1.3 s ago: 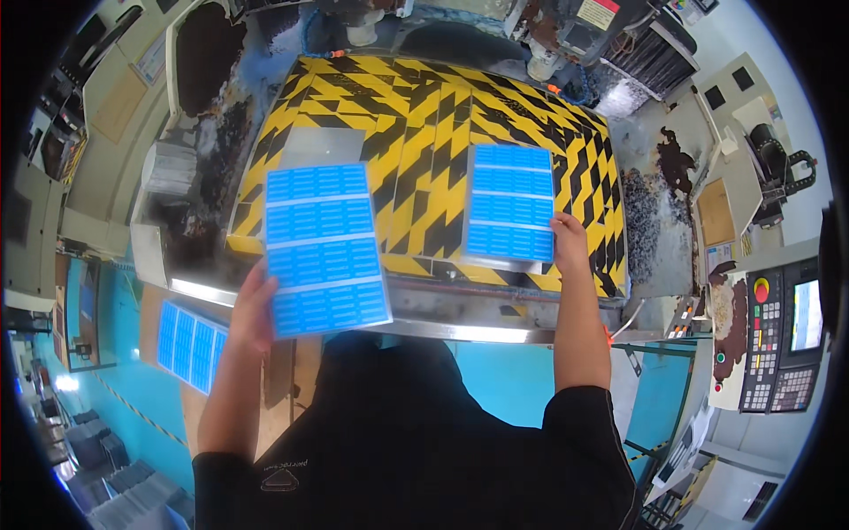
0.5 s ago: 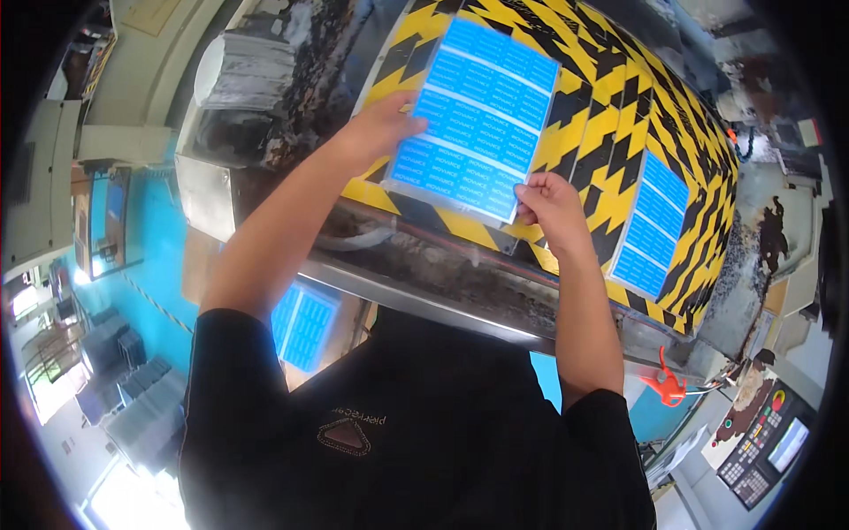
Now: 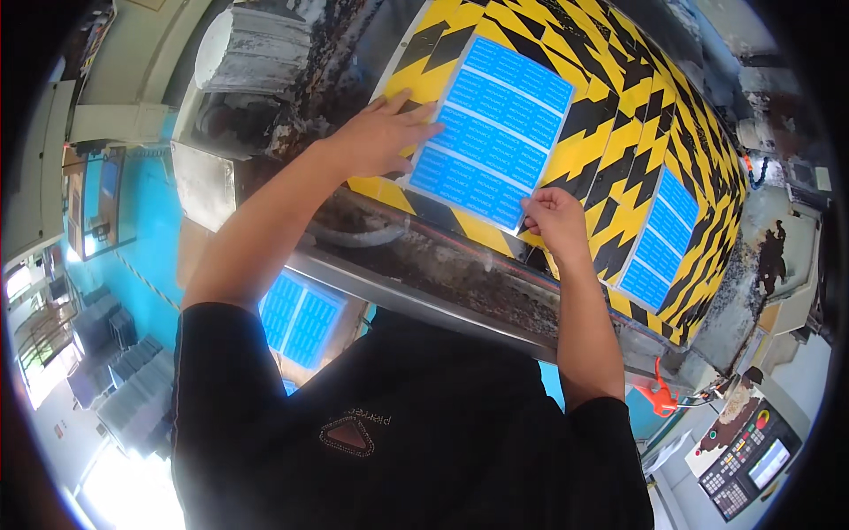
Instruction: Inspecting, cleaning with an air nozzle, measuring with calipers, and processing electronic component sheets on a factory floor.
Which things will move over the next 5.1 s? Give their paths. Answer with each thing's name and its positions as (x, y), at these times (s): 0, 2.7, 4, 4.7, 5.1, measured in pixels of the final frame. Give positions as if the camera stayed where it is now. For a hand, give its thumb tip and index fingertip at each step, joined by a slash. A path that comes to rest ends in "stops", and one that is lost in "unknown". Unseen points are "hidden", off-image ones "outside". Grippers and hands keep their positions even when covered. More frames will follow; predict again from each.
left hand: (405, 164)/(439, 124) (395, 176)/(443, 126) (611, 267)/(632, 239) stops
right hand: (524, 198)/(529, 200) (569, 213)/(579, 211) (667, 279)/(663, 277) (660, 279)/(664, 279) (660, 280)/(665, 280)

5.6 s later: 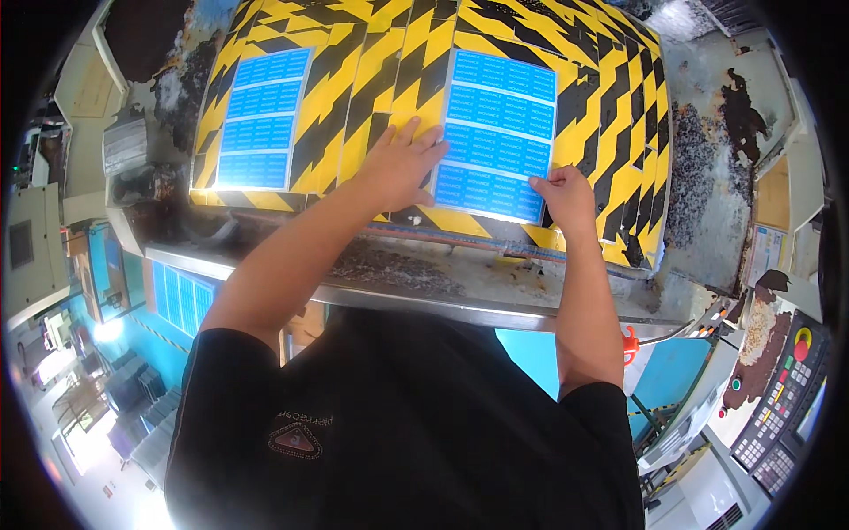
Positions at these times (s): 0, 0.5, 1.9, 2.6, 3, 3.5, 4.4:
blue component sheet: (497, 132) (498, 133) hidden (524, 119) outside stops
blue component sheet: hidden hidden hidden (252, 405) (252, 405) (252, 405) (234, 429)
right hand: (534, 181)/(552, 183) (534, 180)/(552, 181) (712, 282)/(728, 294) (692, 281)/(710, 273) (512, 283)/(516, 259) (350, 378)/(356, 360) (257, 439)/(255, 434)

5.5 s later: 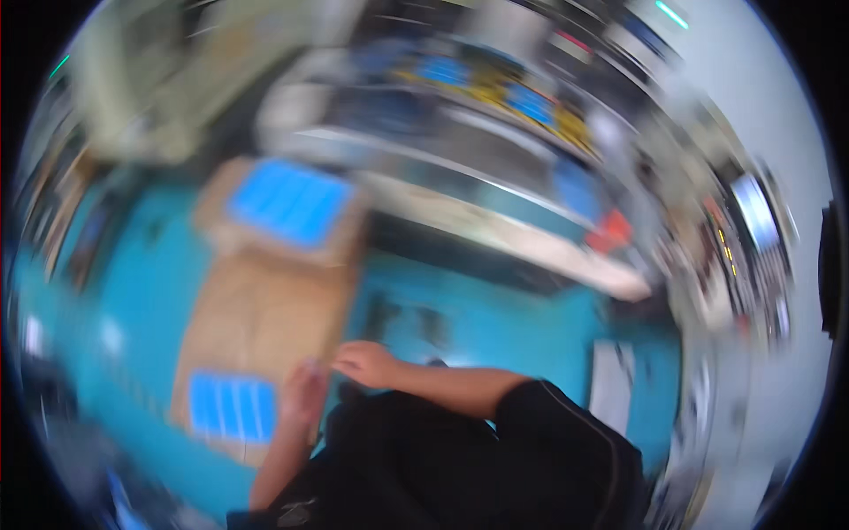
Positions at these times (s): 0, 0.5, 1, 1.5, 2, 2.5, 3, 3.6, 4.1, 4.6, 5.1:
small blue component piece: hidden (463, 293) hidden hidden hidden (613, 313) (642, 378) (668, 442) (679, 456) (685, 458) (676, 469)
orange air nozzle gun: (609, 233) (608, 218) (556, 282) (556, 247) (592, 203) (624, 231) stops
left hand: (311, 367)/(310, 360) (463, 292)/(461, 285) (490, 247)/(492, 242) (474, 230)/(478, 227) (513, 223)/(511, 222) (613, 315)/(608, 301) (641, 380)/(636, 381) (665, 437)/(661, 439) (678, 455)/(677, 455) (683, 459)/(682, 458) (676, 471)/(675, 470)
right hand: (345, 365)/(347, 361) (596, 226)/(618, 227) (566, 292)/(568, 293) (565, 263)/(567, 267) (599, 220)/(599, 223) (622, 314)/(616, 312) (646, 383)/(642, 381) (676, 444)/(672, 440) (683, 456)/(681, 456) (690, 457)/(686, 457) (705, 420)/(705, 415)

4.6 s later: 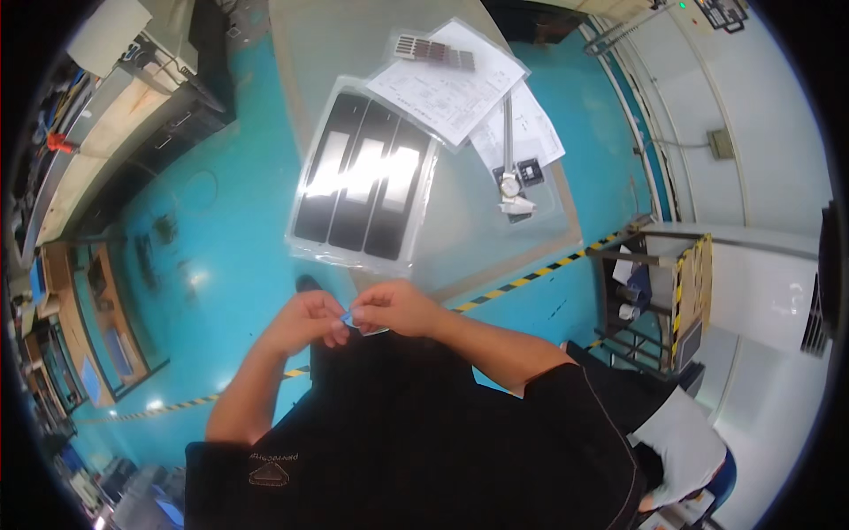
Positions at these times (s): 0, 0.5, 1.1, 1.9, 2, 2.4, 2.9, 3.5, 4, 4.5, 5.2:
small blue component piece: (348, 318) (379, 337) (425, 320) (472, 245) (474, 243) (487, 243) (488, 243) (485, 247) (488, 251) (477, 264) (482, 257)
metal dial caliper: (509, 175) (509, 175) (505, 173) (536, 142) (542, 144) (530, 183) (525, 204) (522, 206) (519, 213) (529, 184) (524, 206)
left hand: (340, 321)/(338, 317) (375, 344)/(374, 341) (428, 329)/(424, 328) (476, 258)/(473, 262) (478, 256)/(475, 260) (493, 257)/(488, 260) (494, 256)/(489, 262) (491, 260)/(489, 264) (490, 259)/(483, 255) (481, 264)/(472, 260) (476, 262)/(466, 260)
right hand: (360, 313)/(355, 312) (534, 157)/(520, 143) (505, 166)/(503, 165) (534, 178)/(526, 157) (541, 178)/(528, 155) (528, 197)/(529, 180) (524, 216)/(527, 199) (521, 223)/(523, 199) (521, 226)/(519, 205) (532, 198)/(527, 183) (523, 215)/(528, 201)

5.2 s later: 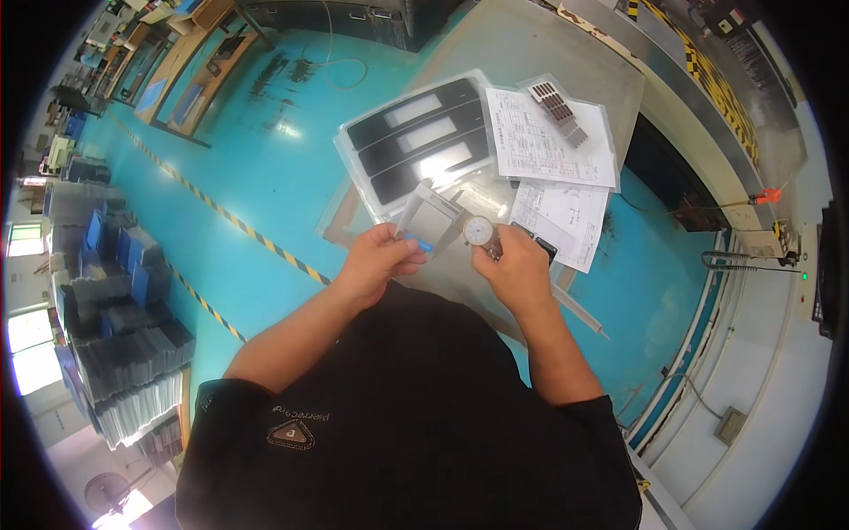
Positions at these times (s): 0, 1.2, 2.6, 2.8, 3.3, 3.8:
small blue component piece: (422, 245) (419, 247) (403, 269) (398, 273) (387, 281) hidden
metal dial caliper: (486, 237) (475, 244) (480, 245) (486, 248) (468, 219) hidden
left hand: (412, 240)/(410, 236) (410, 238)/(407, 230) (407, 272)/(404, 221) (417, 277)/(419, 218) (386, 269)/(393, 262) (226, 224)/(234, 213)
right hand: (480, 246)/(495, 241) (469, 252)/(486, 241) (470, 259)/(487, 257) (476, 255)/(494, 253) (472, 226)/(477, 216) (270, 192)/(279, 186)

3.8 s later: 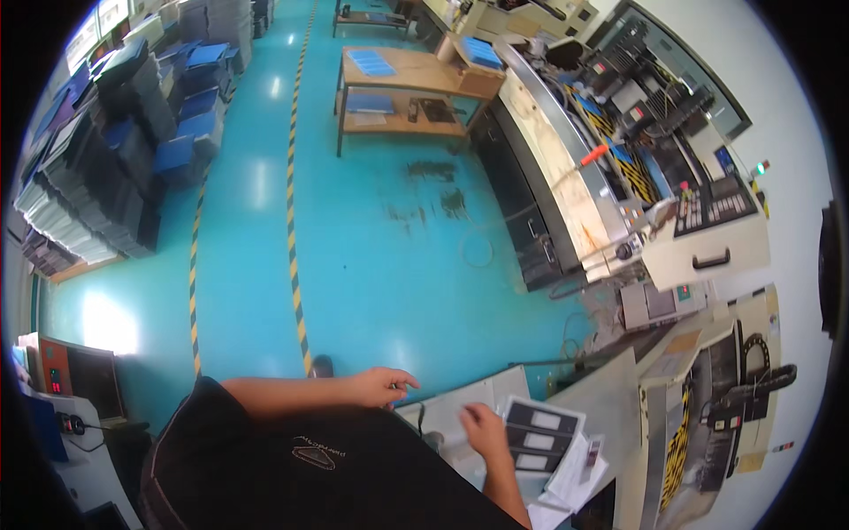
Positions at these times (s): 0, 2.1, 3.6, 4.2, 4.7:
orange air nozzle gun: (594, 154) (603, 200) (401, 43) stops
left hand: (406, 395)/(414, 389) (344, 99)/(342, 102) (370, 84)/(370, 84) stops
right hand: (462, 415)/(465, 411) (593, 209)/(588, 213) (403, 62)/(412, 66) stops

